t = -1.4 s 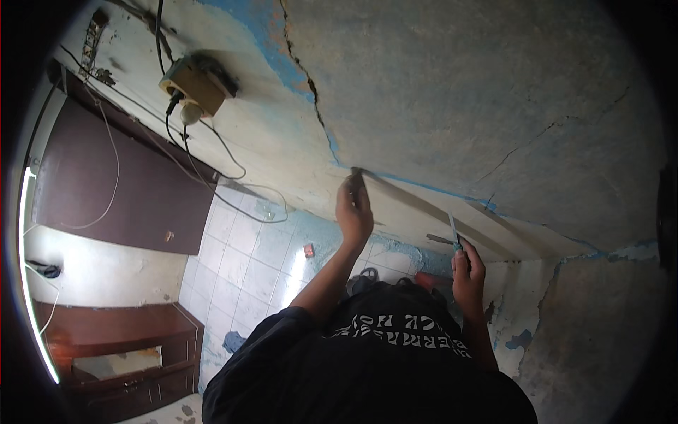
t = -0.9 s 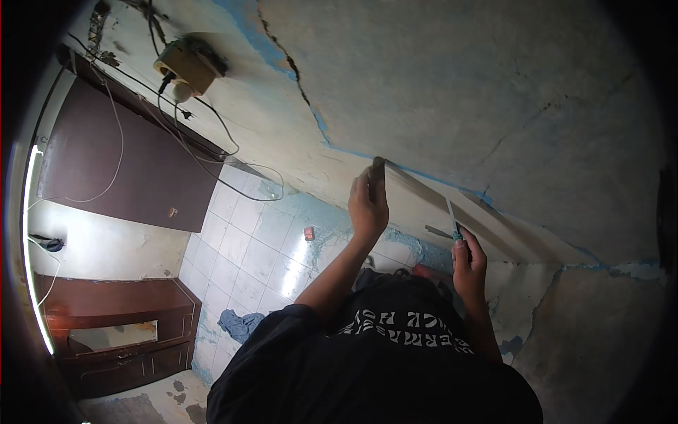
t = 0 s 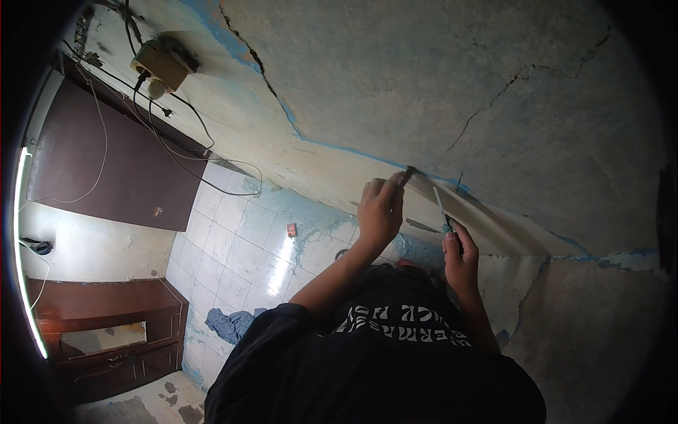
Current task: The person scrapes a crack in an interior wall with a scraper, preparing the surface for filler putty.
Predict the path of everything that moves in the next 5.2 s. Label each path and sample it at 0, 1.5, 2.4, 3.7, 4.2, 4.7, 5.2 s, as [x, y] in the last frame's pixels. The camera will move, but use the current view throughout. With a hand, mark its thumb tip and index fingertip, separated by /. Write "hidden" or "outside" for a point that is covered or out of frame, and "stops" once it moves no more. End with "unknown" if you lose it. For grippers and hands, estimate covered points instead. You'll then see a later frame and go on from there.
green-handled metal scraper: [445, 218] [467, 225] [431, 207] [410, 194] [407, 191] [406, 191] [415, 191]
folded piece of sandpaper: [405, 178] [422, 188] [339, 165] [325, 152] stops
left hand: [399, 190]/[397, 173] [417, 202]/[417, 182] [339, 177]/[342, 153] [325, 158]/[328, 134] [326, 159]/[331, 136] stops
right hand: [448, 234]/[448, 218] [467, 237]/[468, 221] [417, 222]/[433, 210] [398, 201]/[417, 196] [393, 198]/[414, 193] [395, 198]/[416, 192] [400, 197]/[423, 192]

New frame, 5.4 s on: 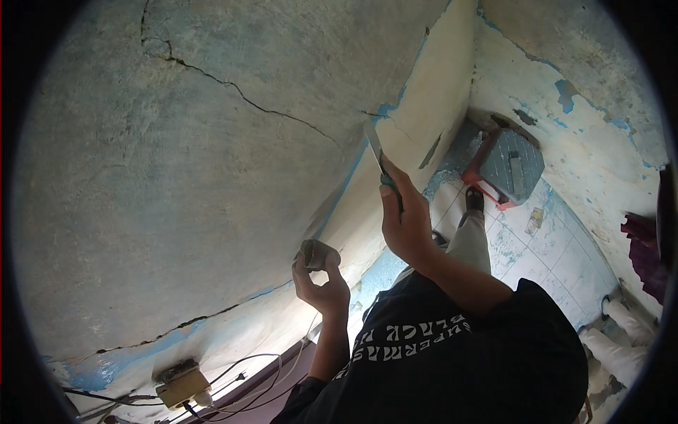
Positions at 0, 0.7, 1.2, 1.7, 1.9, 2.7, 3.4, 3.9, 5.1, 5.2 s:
green-handled metal scraper: [382, 170] [386, 169] [390, 154] [384, 166] [379, 175] [391, 157] [386, 158] [386, 160] [393, 159] [389, 155]
folded piece of sandpaper: [318, 254] [320, 256] [318, 254] [319, 252] [319, 251] [327, 244] [327, 239] stops
left hand: [325, 256]/[300, 247] [326, 256]/[301, 247] [324, 254]/[299, 244] [327, 252]/[302, 244] [330, 253]/[304, 245] [336, 245]/[311, 235] [335, 241]/[311, 231] stops
right hand: [384, 192]/[383, 164] [387, 188]/[385, 159] [389, 177]/[387, 150] [385, 187]/[383, 159] [383, 189]/[382, 161] [398, 173]/[396, 146] [392, 180]/[389, 150] [393, 181]/[389, 153] [395, 177]/[393, 150] [393, 174]/[391, 147]

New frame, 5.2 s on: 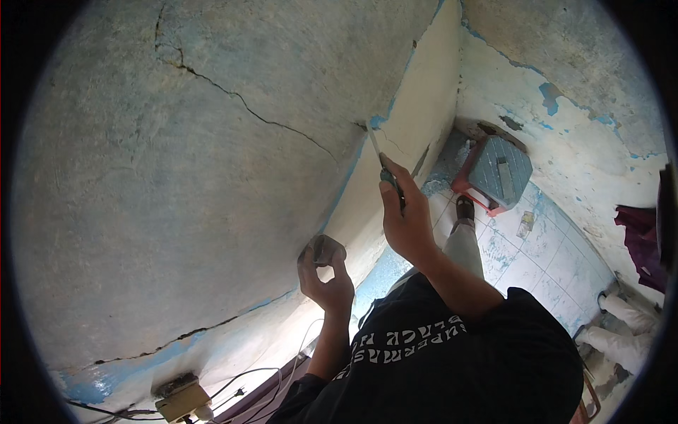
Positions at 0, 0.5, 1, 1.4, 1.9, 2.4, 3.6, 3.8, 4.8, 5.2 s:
green-handled metal scraper: [382, 166] [381, 164] [382, 161] [384, 170] [403, 133] [385, 167] [391, 170] [388, 169] [416, 112] [388, 169]
folded piece of sandpaper: [326, 250] [325, 247] [323, 244] [324, 244] [338, 246] [343, 243] [347, 243] [347, 242] [341, 241] [346, 238]
left hand: [334, 253]/[310, 242] [331, 250]/[307, 238] [328, 245]/[305, 235] [332, 246]/[306, 236] [345, 246]/[323, 236] [353, 246]/[332, 234] [357, 245]/[333, 234] [357, 247]/[334, 235] [352, 243]/[327, 234] [356, 241]/[333, 230]
right hand: [387, 184]/[384, 158] [384, 184]/[383, 158] [384, 178]/[382, 153] [386, 187]/[385, 161] [402, 138]/[401, 121] [389, 186]/[387, 159] [394, 187]/[392, 158] [392, 187]/[389, 162] [416, 122]/[414, 108] [391, 188]/[389, 160]

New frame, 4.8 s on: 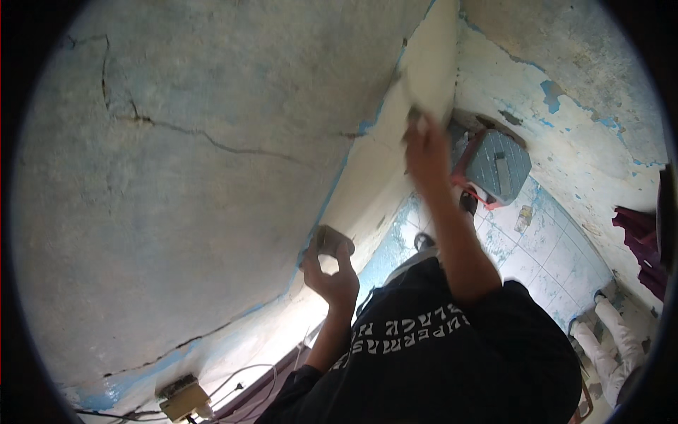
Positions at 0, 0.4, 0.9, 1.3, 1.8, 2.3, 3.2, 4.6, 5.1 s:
green-handled metal scraper: [413, 111] [381, 173] [382, 169] [379, 175] [379, 171] [373, 171] [376, 167] [377, 173] [382, 166]
left hand: [345, 244]/[320, 235] [348, 242]/[326, 232] [348, 243]/[323, 231] [343, 243]/[319, 232] [340, 243]/[315, 230] [334, 240]/[308, 228] [335, 241]/[311, 229] stops
right hand: [412, 123]/[411, 107] [383, 193]/[382, 164] [385, 192]/[381, 161] [383, 194]/[380, 167] [382, 190]/[378, 162] [377, 191]/[375, 162] [382, 176]/[381, 144] [381, 190]/[377, 164] [388, 184]/[384, 157]

